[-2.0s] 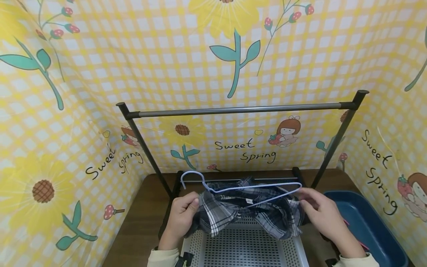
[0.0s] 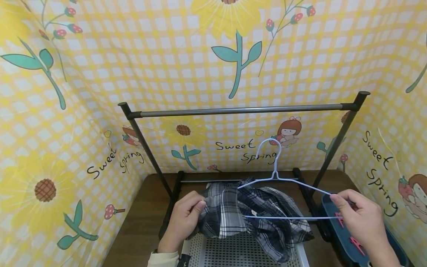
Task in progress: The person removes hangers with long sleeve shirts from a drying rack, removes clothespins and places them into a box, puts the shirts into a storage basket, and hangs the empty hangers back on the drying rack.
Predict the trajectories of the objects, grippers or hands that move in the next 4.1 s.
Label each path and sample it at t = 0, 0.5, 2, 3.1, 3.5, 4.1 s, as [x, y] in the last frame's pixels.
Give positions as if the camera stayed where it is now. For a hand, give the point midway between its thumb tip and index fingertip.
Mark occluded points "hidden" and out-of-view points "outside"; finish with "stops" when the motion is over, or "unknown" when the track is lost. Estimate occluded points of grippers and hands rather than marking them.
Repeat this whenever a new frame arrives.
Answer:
light blue wire hanger: [276, 194] [289, 191] [308, 151] stops
right hand: [323, 196] [336, 194] [354, 175] [295, 196] [261, 228] [272, 217]

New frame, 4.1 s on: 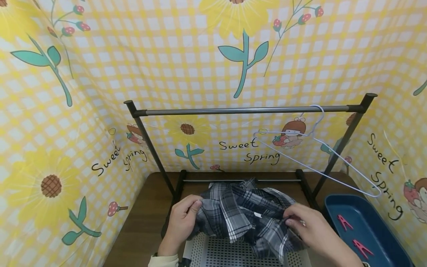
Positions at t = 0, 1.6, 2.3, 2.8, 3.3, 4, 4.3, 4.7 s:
dark plaid long sleeve shirt: [247, 220] [249, 226] [246, 226] [243, 226] [240, 225] [235, 226] stops
left hand: [195, 202] [198, 249] [187, 237] [190, 239] [190, 237] [185, 236] stops

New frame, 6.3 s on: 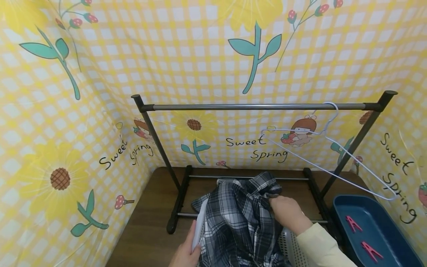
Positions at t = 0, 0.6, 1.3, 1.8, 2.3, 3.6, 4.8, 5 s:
right hand: [267, 207] [266, 208] [257, 232] [249, 254] [245, 264] [256, 206] [263, 209] [261, 213]

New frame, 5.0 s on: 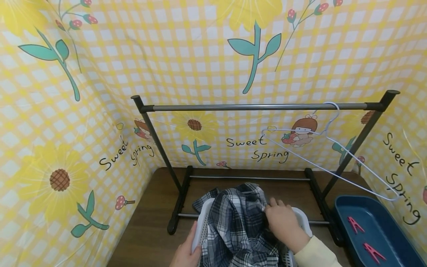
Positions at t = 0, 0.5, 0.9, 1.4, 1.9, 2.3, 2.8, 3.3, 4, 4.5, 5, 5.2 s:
dark plaid long sleeve shirt: [240, 228] [239, 229] [242, 228] [244, 230] [242, 231] [241, 233] [237, 234] [235, 235] [236, 236] [232, 240] stops
right hand: [261, 214] [255, 240] [253, 263] outside [245, 240] [252, 206] [244, 222] [246, 251] [234, 209] [215, 208] [224, 218] [224, 223]

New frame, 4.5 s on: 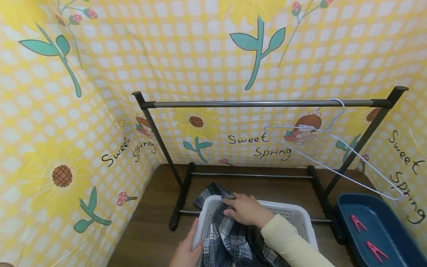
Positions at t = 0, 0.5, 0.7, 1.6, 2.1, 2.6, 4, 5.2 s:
dark plaid long sleeve shirt: [234, 237] [231, 239] [232, 240] [241, 236] [241, 239] [241, 239] [246, 246] [242, 244]
right hand: [217, 205] [226, 215] [226, 221] [230, 247] [233, 196] [238, 197] [228, 251] [227, 237]

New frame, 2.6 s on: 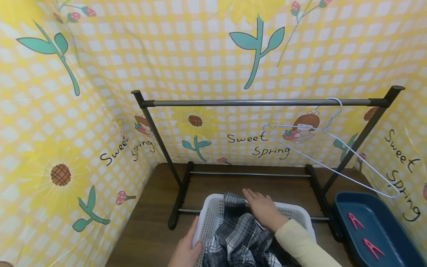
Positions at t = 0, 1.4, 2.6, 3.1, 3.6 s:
dark plaid long sleeve shirt: [240, 237] [245, 244] [241, 242] [248, 241] [248, 242]
right hand: [237, 196] [227, 250] [226, 236] outside [242, 253]

